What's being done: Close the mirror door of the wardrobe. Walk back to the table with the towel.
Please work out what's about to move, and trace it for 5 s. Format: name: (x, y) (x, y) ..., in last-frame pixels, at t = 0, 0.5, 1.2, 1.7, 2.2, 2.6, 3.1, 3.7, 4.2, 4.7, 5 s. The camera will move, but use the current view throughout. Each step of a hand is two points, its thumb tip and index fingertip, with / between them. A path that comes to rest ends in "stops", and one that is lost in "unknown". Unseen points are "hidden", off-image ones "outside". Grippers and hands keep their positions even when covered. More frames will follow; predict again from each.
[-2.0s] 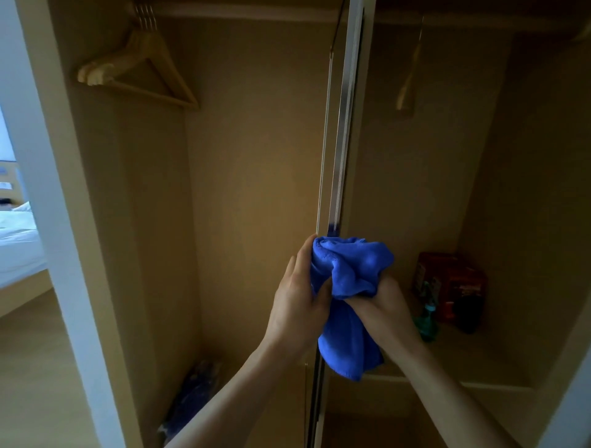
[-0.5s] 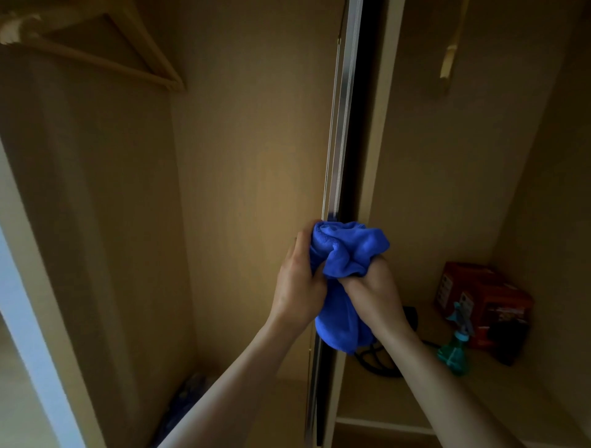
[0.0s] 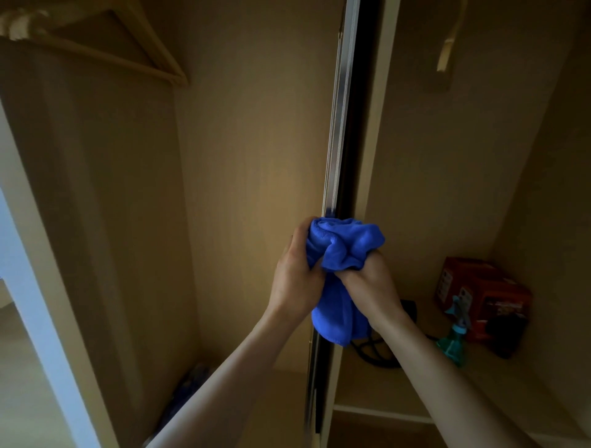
blue towel: (342, 270) (331, 342) outside outside hidden hidden hidden hidden hidden hidden hidden
metal-framed mirror door: (330, 185) (314, 208) (314, 208) (314, 208) (314, 208) hidden hidden hidden hidden hidden hidden
left hand: (328, 256)/(321, 221) (327, 289)/(316, 266) outside/(338, 427) outside unknown
right hand: (337, 245)/(332, 247) (324, 297)/(322, 291) outside/(357, 441) outside unknown

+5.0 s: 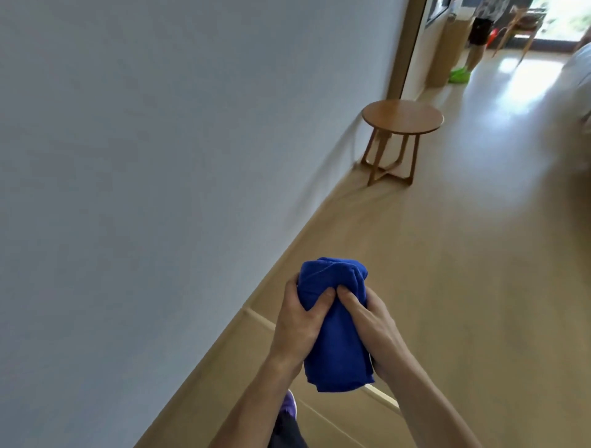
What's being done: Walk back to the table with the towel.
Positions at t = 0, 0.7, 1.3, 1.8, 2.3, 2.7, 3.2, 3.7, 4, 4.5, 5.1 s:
blue towel: (335, 325) (359, 227) (409, 183) (444, 157) (450, 128) (454, 117) (483, 98) (489, 92) (488, 83) (474, 76) (479, 67)
left hand: (334, 286)/(318, 271) (363, 199)/(353, 195) (414, 160)/(400, 160) (447, 136)/(430, 138) (453, 113)/(442, 115) (457, 103)/(446, 104) (484, 83)/(470, 89) (490, 79)/(479, 82) (489, 72)/(479, 76) (472, 67)/(462, 71) (475, 59)/(465, 64)
right hand: (341, 286)/(333, 285) (370, 202)/(366, 207) (418, 164)/(412, 171) (450, 141)/(444, 148) (458, 113)/(454, 120) (460, 104)/(456, 110) (486, 85)/(482, 91) (493, 82)/(489, 87) (492, 74)/(489, 78) (475, 67)/(473, 71) (477, 59)/(476, 63)

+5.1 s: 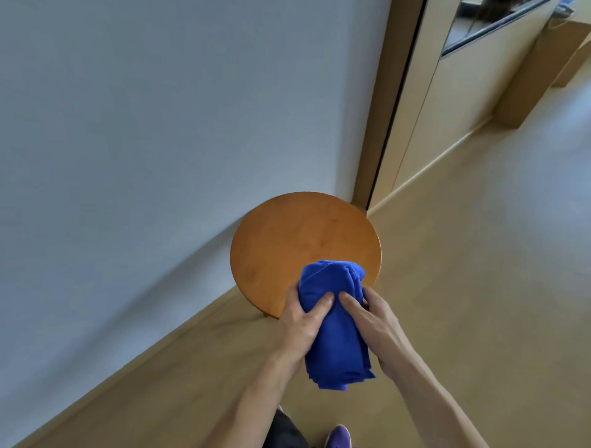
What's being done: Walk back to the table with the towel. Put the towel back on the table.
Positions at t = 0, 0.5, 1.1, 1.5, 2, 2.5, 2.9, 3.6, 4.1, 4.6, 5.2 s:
blue towel: (335, 324) (324, 265) (325, 222) (338, 221) (331, 212) (326, 212) (324, 217) (318, 218) (308, 216) (317, 224) (331, 223)
left hand: (332, 291)/(316, 280) (320, 237)/(307, 236) (316, 200)/(301, 204) (326, 204)/(308, 208) (317, 196)/(301, 198) (289, 190)/(299, 197) (285, 197)/(297, 201) (294, 202)/(286, 210) (280, 204)/(277, 208) (282, 200)/(288, 214) (298, 210)/(296, 218)
right hand: (342, 291)/(339, 299) (328, 240)/(329, 248) (322, 203)/(326, 211) (331, 203)/(335, 207) (323, 195)/(331, 199) (317, 197)/(308, 195) (315, 201)/(307, 198) (315, 198)/(314, 195) (314, 196)/(308, 171) (322, 193)/(319, 203) (325, 196)/(334, 205)

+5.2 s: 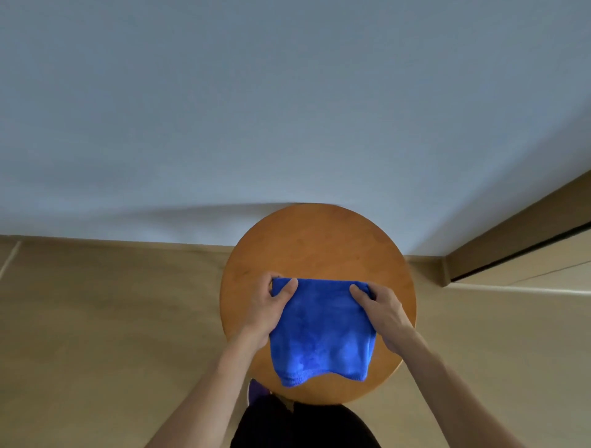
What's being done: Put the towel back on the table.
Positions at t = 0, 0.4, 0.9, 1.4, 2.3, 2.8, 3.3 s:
blue towel: (322, 329) (312, 314) (314, 297) stops
left hand: (295, 279)/(289, 285) (288, 274)/(285, 278) (297, 269)/(293, 264) (296, 275)/(278, 257) (308, 302)/(293, 280) (310, 296)/(302, 273) (306, 294)/(292, 266)
right hand: (351, 286)/(354, 304) (333, 284)/(340, 298) (335, 283)/(337, 278) (334, 281)/(337, 272) (336, 300)/(339, 274) (316, 298)/(333, 276) (332, 297)/(349, 277)

